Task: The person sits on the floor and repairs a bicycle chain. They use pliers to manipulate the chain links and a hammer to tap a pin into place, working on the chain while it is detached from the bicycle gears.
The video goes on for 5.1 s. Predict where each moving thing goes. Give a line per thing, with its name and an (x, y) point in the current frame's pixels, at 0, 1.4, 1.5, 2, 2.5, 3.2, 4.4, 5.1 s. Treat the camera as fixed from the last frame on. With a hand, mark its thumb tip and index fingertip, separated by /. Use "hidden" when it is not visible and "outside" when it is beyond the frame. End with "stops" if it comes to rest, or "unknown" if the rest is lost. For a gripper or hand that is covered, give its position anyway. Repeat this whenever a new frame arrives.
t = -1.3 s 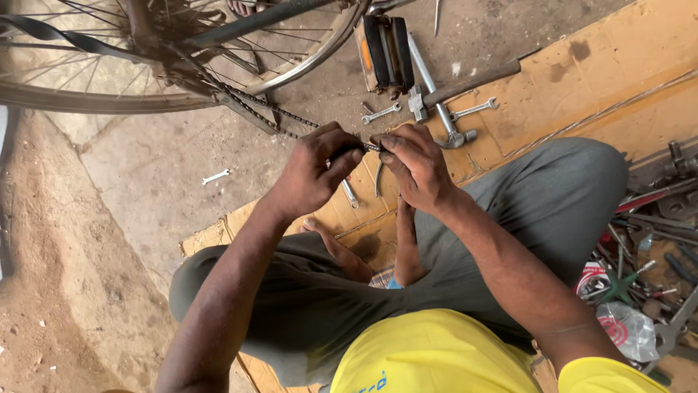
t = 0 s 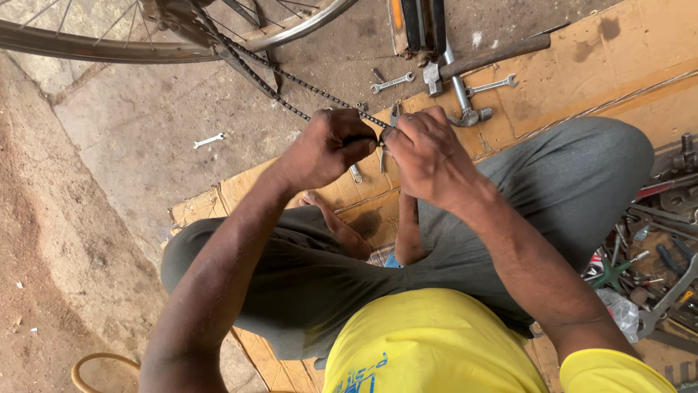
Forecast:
bicycle chain: (354, 111) (356, 119) (354, 128) (361, 134) (331, 120) (333, 114) (340, 122) (342, 121)
wooden-handled hammer: (478, 62) (478, 62) (478, 62) (478, 62) (478, 62) (450, 86) (369, 104) (398, 93)
left hand: (372, 148)/(371, 144) (376, 157)/(375, 156) (374, 155)/(373, 147) (369, 144)/(370, 131) (358, 118)/(352, 117) (355, 138)/(348, 129) (359, 144)/(359, 140) (355, 141)/(356, 143)
right hand: (398, 144)/(396, 144) (396, 153)/(389, 147) (395, 155)/(389, 146) (384, 150)/(388, 130) (381, 117)/(381, 113) (470, 100)/(470, 82) (376, 115)/(384, 112) (401, 100)/(407, 92)

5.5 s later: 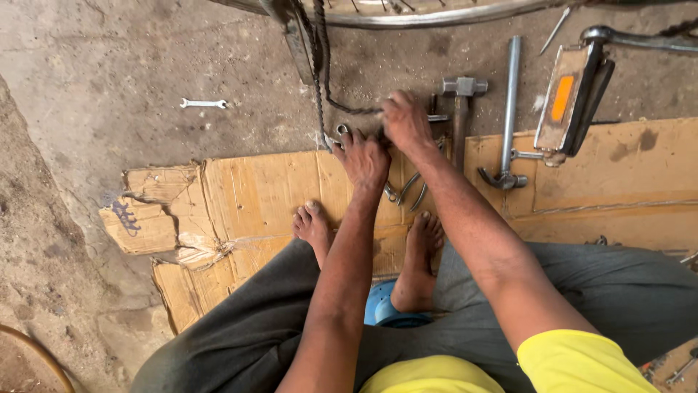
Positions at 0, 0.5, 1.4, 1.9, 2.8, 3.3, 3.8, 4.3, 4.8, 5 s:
bicycle chain: (358, 111) (369, 99) (367, 101) (369, 100) (367, 96) (365, 102) stops
wooden-handled hammer: (461, 118) (461, 118) (461, 118) (464, 120) (441, 144) (447, 159) (445, 160) (454, 153) (462, 152) (462, 152)
left hand: (374, 146)/(371, 141) (376, 137)/(371, 133) (369, 140)/(372, 135) (369, 135)/(371, 134) (374, 137)/(372, 115) (384, 141)/(387, 133) (378, 137)/(387, 115) (387, 136)/(380, 123) (380, 136)/(373, 131) (379, 135)/(375, 131)
right hand: (384, 117)/(387, 106) (403, 137)/(408, 128) (396, 117)/(401, 106) (453, 135)/(478, 104) (448, 124)/(437, 132) (454, 138)/(445, 143) (445, 141)/(439, 145) (432, 139)/(436, 125) (402, 134)/(406, 121) (396, 129)/(403, 118)

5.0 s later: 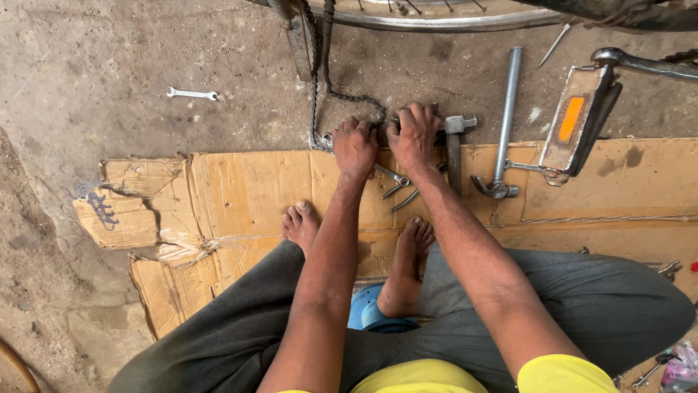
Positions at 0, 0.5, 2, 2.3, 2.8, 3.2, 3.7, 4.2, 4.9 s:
wooden-handled hammer: (454, 151) (454, 151) (454, 150) (452, 152) (406, 149) (431, 154) (430, 153) (406, 135) (409, 135)
right hand: (390, 126)/(398, 115) (382, 122)/(388, 112) (442, 152)/(465, 138) (437, 154)/(451, 148) (394, 145)/(407, 128) (424, 145)/(423, 143) (422, 144)/(422, 144) (398, 137)/(407, 123) (400, 137)/(412, 119)

